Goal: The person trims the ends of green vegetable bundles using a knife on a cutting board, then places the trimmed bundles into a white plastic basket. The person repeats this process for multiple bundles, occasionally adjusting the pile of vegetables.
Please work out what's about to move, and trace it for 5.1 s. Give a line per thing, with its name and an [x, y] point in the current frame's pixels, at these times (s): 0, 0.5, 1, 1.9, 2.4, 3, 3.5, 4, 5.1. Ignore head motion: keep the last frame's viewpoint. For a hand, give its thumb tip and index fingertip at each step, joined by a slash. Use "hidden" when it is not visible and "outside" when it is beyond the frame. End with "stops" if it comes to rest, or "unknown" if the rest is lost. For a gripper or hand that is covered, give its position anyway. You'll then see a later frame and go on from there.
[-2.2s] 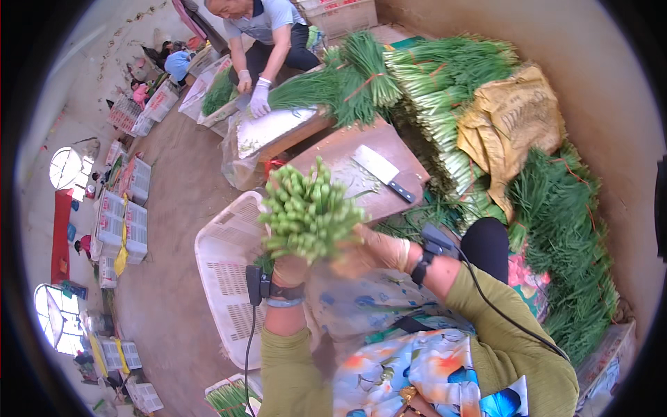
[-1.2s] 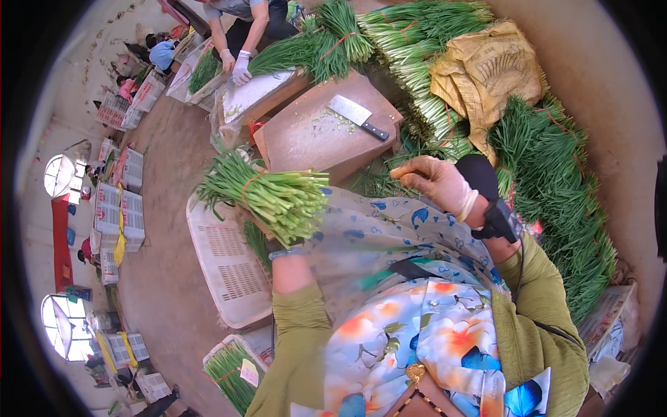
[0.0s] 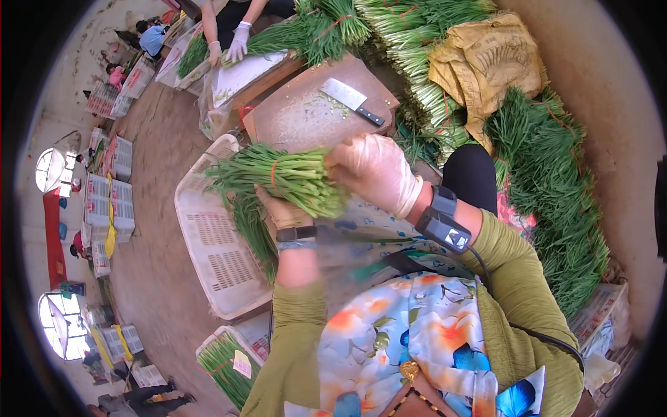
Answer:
green vegetable bundle with red tie: [271, 174] [271, 167] [344, 114] [317, 119] [367, 110] [347, 113] [334, 127] [361, 113] [203, 254]
white plastic basket: [229, 235] [229, 235] [229, 235] [229, 235] [229, 235] [229, 235] [229, 235] [235, 233] [238, 218]
left hand: [252, 183]/[271, 160] [255, 176]/[274, 155] [336, 148]/[346, 130] [327, 143]/[346, 124] [347, 163]/[370, 151] [320, 136]/[344, 115] [319, 139]/[325, 125] [308, 258]/[300, 260] [217, 268]/[208, 257]
right hand: [337, 165]/[332, 156] [377, 164]/[380, 166] [359, 134]/[355, 115] [373, 173]/[384, 122] [419, 136]/[380, 153] [370, 128]/[368, 110] [372, 162]/[361, 148] [396, 113]/[374, 140] [315, 144]/[310, 134]

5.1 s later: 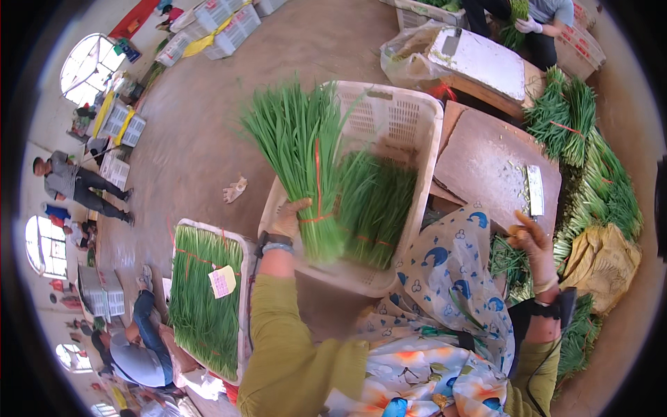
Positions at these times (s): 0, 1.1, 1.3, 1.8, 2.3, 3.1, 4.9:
green vegetable bundle with red tie: [307, 172] [343, 204] [345, 197] [370, 178] stops
green vegetable bundle with red tie: hidden hidden hidden [562, 322] [554, 320] [589, 317] [561, 251]
left hand: [311, 203]/[307, 178] [334, 230]/[314, 216] [334, 225]/[316, 214] [444, 218]/[443, 193] [486, 253]/[475, 225] [530, 270]/[529, 251] [527, 247]/[523, 227]
right hand: [520, 233]/[518, 215] [551, 272]/[554, 261] [573, 300]/[576, 292] [518, 348]/[516, 350] [524, 328]/[530, 341] [581, 341]/[579, 322] [553, 306]/[574, 266]

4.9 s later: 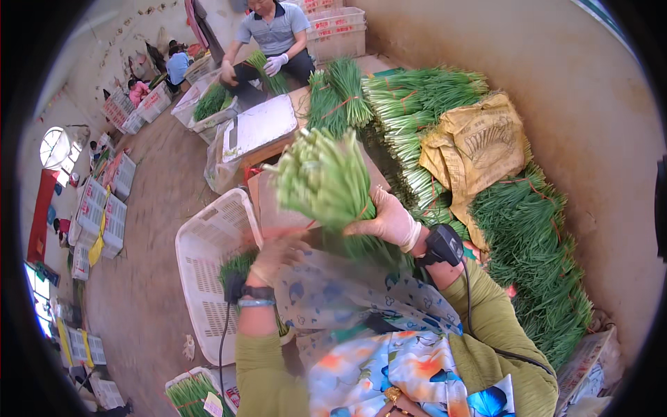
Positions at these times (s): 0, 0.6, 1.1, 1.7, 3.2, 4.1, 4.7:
green vegetable bundle with red tie: [339, 198] [281, 194] [265, 219] [270, 223] [268, 224] [267, 219] [271, 199]
cleaver with black handle: [349, 181] [349, 181] [347, 179] [345, 174] [314, 189] [339, 185] [353, 185]
left hand: [298, 227]/[305, 216] [282, 194]/[270, 171] [283, 220]/[272, 193] [312, 218]/[297, 183] [311, 211]/[297, 199] [306, 215]/[290, 189] [277, 208]/[268, 188]
right hand: [349, 237]/[342, 197] [384, 196]/[384, 182] [373, 206]/[376, 199] [356, 186]/[358, 182] [329, 204]/[333, 206] [351, 199]/[352, 200] [322, 225]/[319, 236]

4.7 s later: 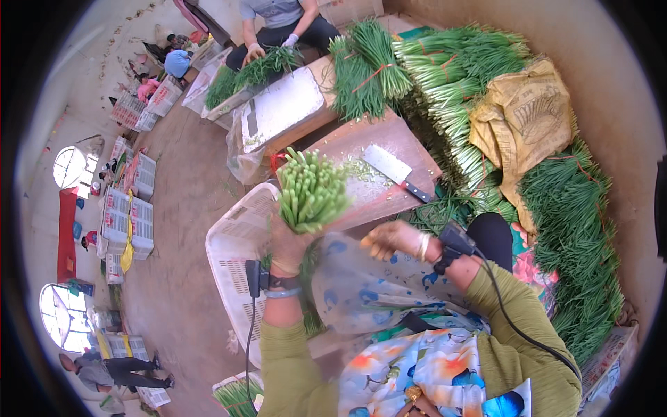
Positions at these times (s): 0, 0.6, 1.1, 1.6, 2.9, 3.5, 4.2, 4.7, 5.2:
green vegetable bundle with red tie: [307, 208] [367, 248] [386, 236] [384, 227] [388, 224] [402, 241] [287, 272] [252, 292] [238, 294]
left hand: [317, 221]/[302, 196] [351, 266]/[368, 238] [361, 258]/[381, 232] [379, 248]/[369, 224] [363, 249]/[381, 225] [346, 252]/[357, 238] [270, 279]/[294, 259] [237, 290]/[252, 284] [243, 322]/[237, 312]
right hand: [370, 231]/[367, 241] [376, 263]/[366, 232] [411, 237]/[409, 206] [414, 267]/[411, 229] [408, 223]/[406, 187] [436, 247]/[413, 249] [385, 270]/[377, 240] [325, 269]/[306, 252] [252, 304]/[234, 281]

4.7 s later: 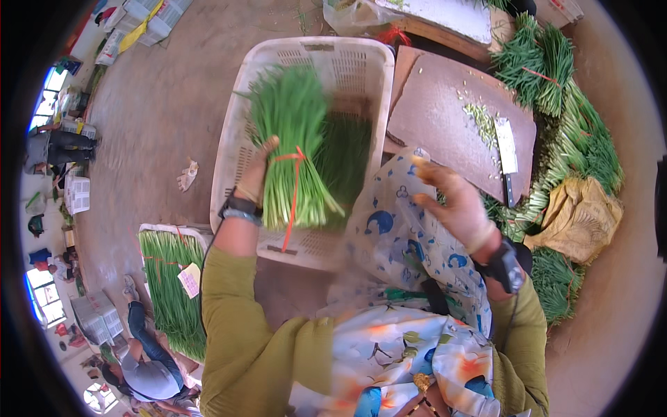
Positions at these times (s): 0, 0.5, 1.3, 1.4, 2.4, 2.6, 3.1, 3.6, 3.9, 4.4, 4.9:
green vegetable bundle with red tie: [290, 148] [289, 147] [315, 88] [318, 85] [268, 167] [286, 165] [294, 160] [307, 146] hidden hidden hidden
left hand: [275, 135]/[293, 137] [254, 182]/[248, 161] [300, 168]/[296, 168] [300, 168]/[295, 168] [312, 188]/[295, 188] [307, 193]/[290, 192] [301, 187]/[273, 181] [310, 129]/[313, 121] [430, 152]/[432, 140] [487, 245]/[484, 229] [489, 265]/[490, 252]
right hand: [424, 197]/[421, 163] [305, 174]/[296, 124] [334, 102]/[322, 87] [338, 100]/[323, 82] [264, 187]/[241, 179] [307, 157]/[282, 146] [479, 155]/[470, 130] [531, 299]/[537, 295] [471, 339]/[470, 338] [505, 321]/[500, 322] [547, 295]/[540, 310]

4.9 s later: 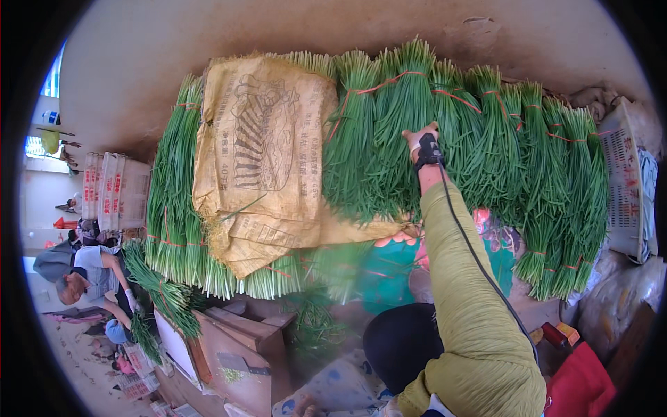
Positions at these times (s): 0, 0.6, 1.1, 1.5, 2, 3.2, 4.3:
green vegetable bundle with red tie: [404, 117] [396, 132] [286, 387] outside [262, 414] [265, 403] [265, 401]
cleaver with black handle: [242, 365] [242, 365] [242, 365] [242, 365] hidden [237, 357] [231, 379]
left hand: [313, 406]/[306, 397] [307, 382]/[305, 369] [245, 414]/[255, 395] outside outside [268, 388]/[228, 381] [254, 385]/[232, 376]
right hand: [403, 131]/[436, 124] [410, 81]/[412, 79] outside outside outside [262, 354]/[250, 344] [253, 376]/[256, 372]

